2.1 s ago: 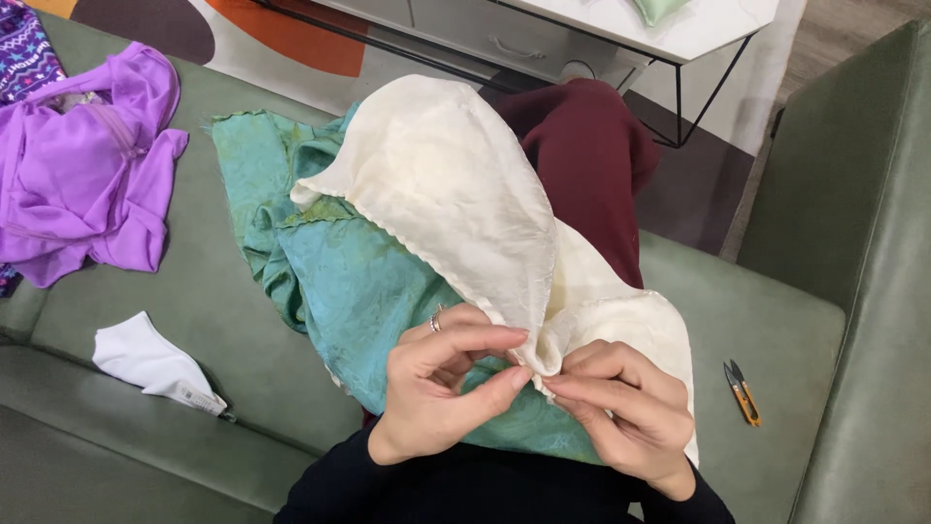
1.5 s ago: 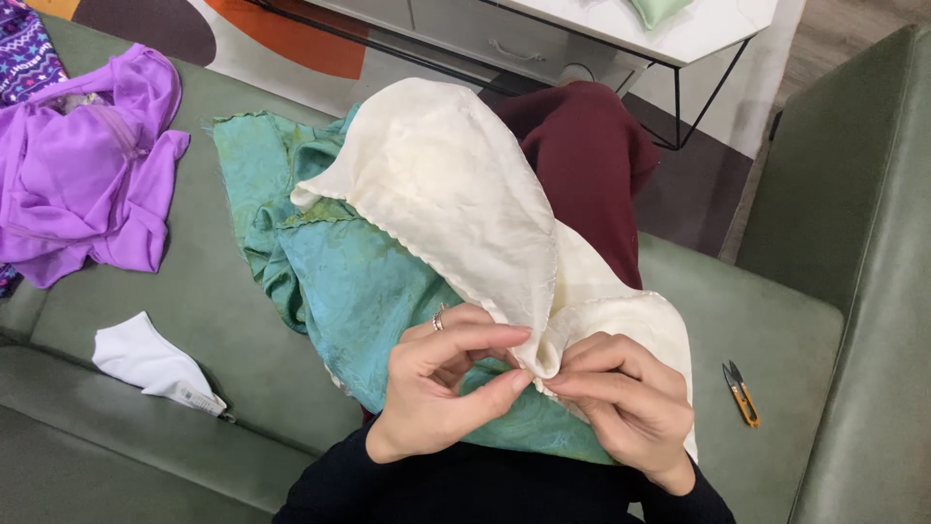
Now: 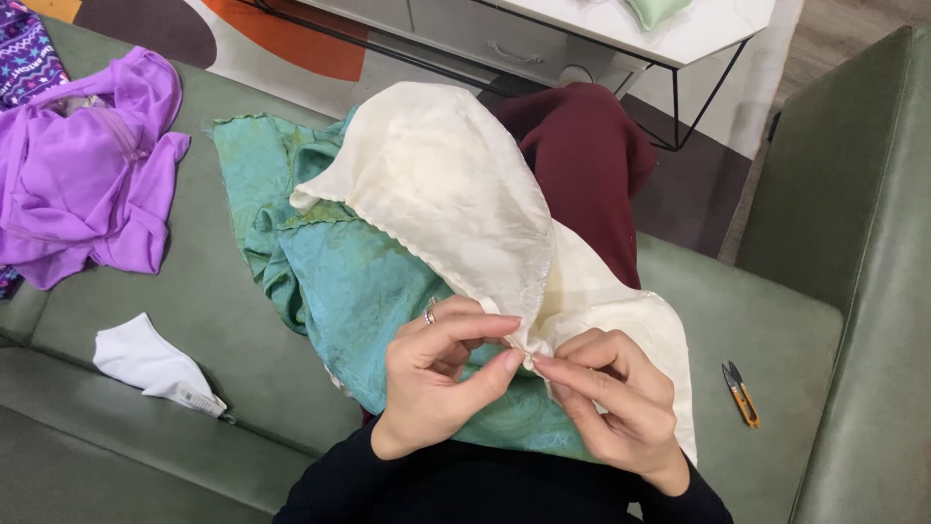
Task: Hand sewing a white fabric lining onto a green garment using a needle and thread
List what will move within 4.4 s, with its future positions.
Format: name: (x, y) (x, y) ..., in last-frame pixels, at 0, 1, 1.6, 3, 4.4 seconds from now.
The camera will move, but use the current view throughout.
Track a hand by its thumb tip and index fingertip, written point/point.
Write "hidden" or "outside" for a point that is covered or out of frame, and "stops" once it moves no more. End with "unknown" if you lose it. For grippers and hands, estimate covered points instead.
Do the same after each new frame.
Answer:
white fabric lining: (502, 240) (502, 241) (503, 246) (516, 262) (521, 273)
sewing needle with white thread: (528, 358) (528, 366) (535, 347) outside outside
left hand: (521, 355)/(512, 325) (523, 363)/(514, 331) (539, 362)/(538, 319) (565, 359)/(542, 367) (487, 254)/(491, 264)
right hand: (553, 373)/(540, 358) (545, 380)/(541, 364) (542, 351)/(555, 339) outside outside

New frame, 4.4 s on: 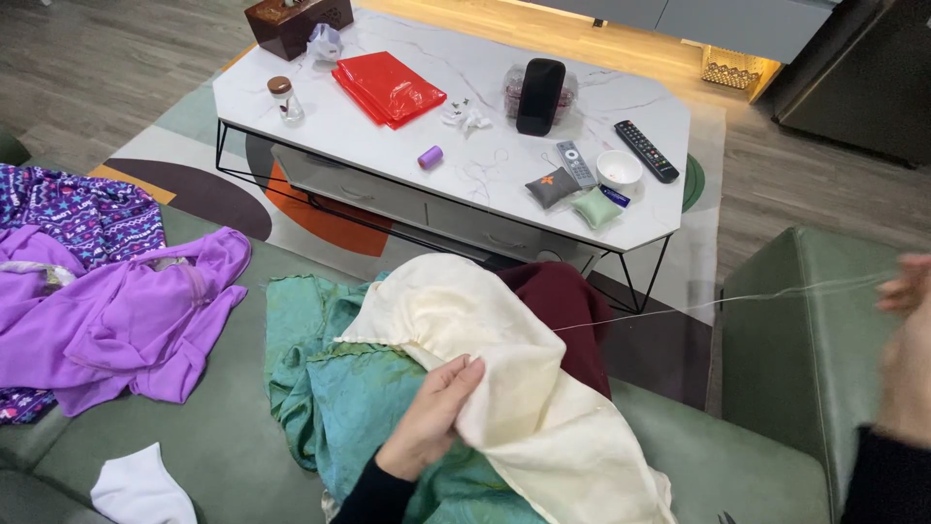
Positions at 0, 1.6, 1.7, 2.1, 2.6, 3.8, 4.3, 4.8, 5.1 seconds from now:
white fabric lining: (509, 378) (520, 362) (517, 365) (514, 364) (500, 347) (505, 342) stops
sewing needle with white thread: (902, 271) hidden hidden hidden (581, 476) (540, 433) stops
left hand: (484, 363)/(487, 373) (466, 343)/(468, 345) (503, 390)/(504, 387) (543, 429)/(539, 385) (530, 425)/(508, 372) (529, 433)/(522, 402) stops

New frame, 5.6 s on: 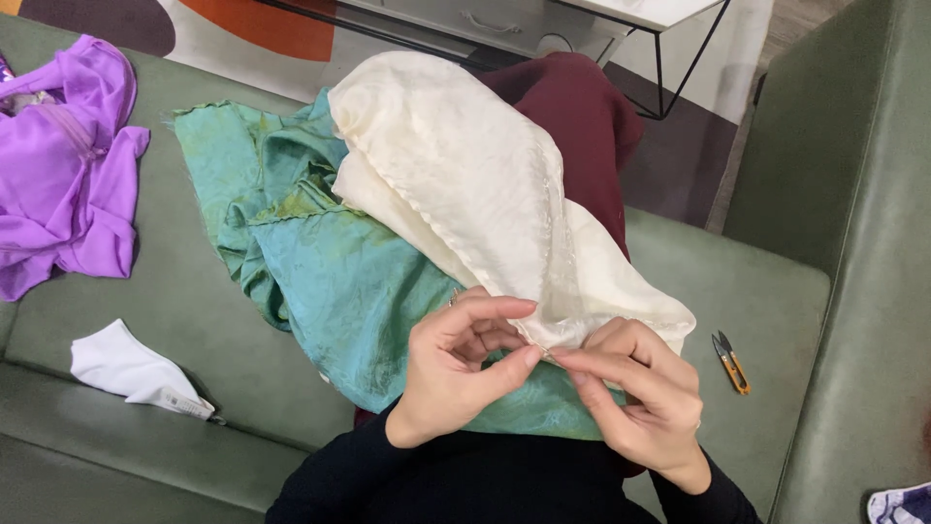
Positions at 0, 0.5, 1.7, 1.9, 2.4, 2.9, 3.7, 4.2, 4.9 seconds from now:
left hand: (537, 355)/(530, 306) (538, 357)/(528, 309) (541, 357)/(524, 310) (527, 340)/(519, 311) (530, 348)/(518, 312) (529, 346)/(510, 326) (535, 360)/(520, 320) stops

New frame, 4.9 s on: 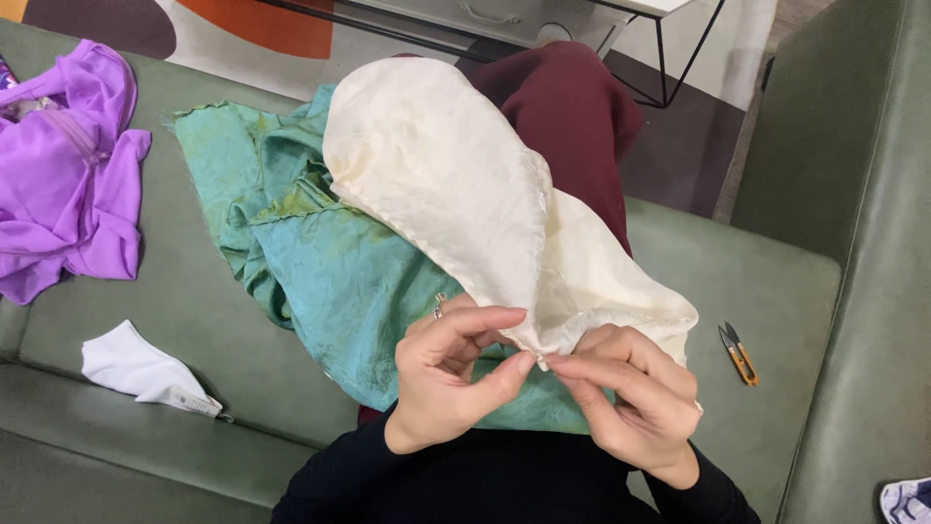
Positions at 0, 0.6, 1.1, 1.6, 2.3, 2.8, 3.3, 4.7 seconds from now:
left hand: (533, 360)/(517, 314) (533, 361)/(518, 313) (533, 362)/(517, 319) (537, 368)/(525, 314) (524, 347)/(512, 315) (526, 350)/(511, 314) (530, 353)/(517, 311) (523, 340)/(512, 305)

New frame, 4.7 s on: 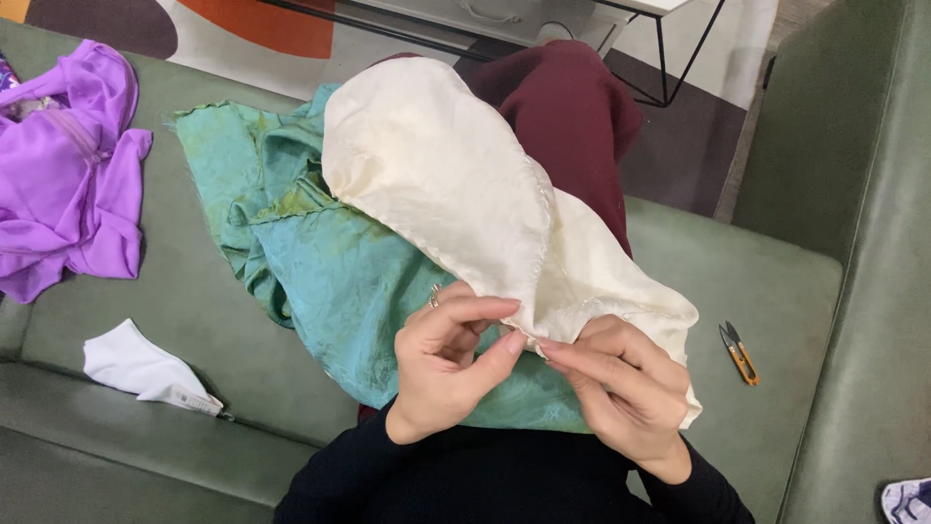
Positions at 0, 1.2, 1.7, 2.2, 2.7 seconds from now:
sewing needle with white thread: (535, 344) (536, 352) (537, 354) (529, 340) (550, 323)
left hand: (521, 339)/(510, 304) (528, 346)/(516, 307) (531, 349)/(517, 309) (519, 337)/(525, 289) (541, 324)/(552, 288)
right hand: (555, 353)/(552, 343) (552, 356)/(554, 349) (551, 359)/(553, 352) (554, 351)/(542, 340) (564, 325)/(573, 320)

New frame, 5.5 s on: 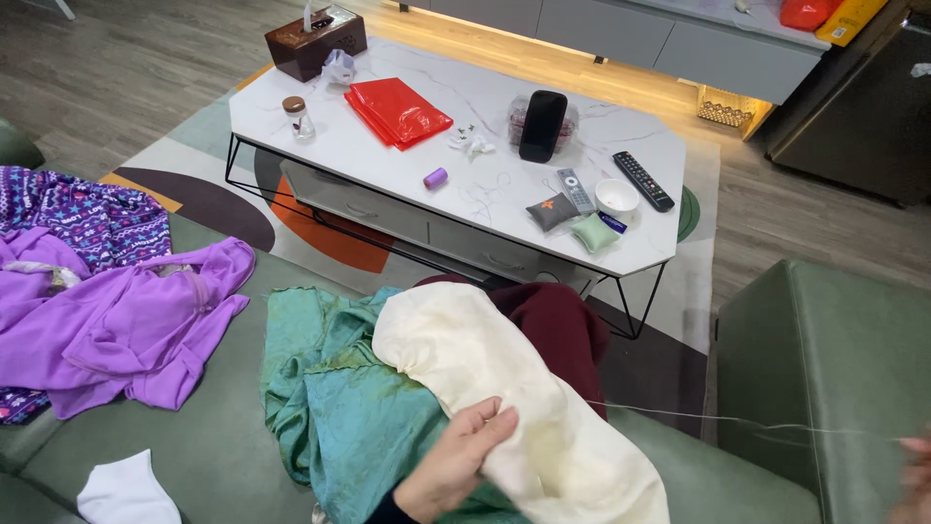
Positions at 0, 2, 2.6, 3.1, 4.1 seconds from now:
white fabric lining: (512, 400) (558, 381) (522, 383) (515, 368) (505, 360)
left hand: (518, 418)/(517, 431) (438, 221)/(448, 217) (525, 430)/(539, 416) (528, 431)/(524, 400) (526, 448)/(520, 426)

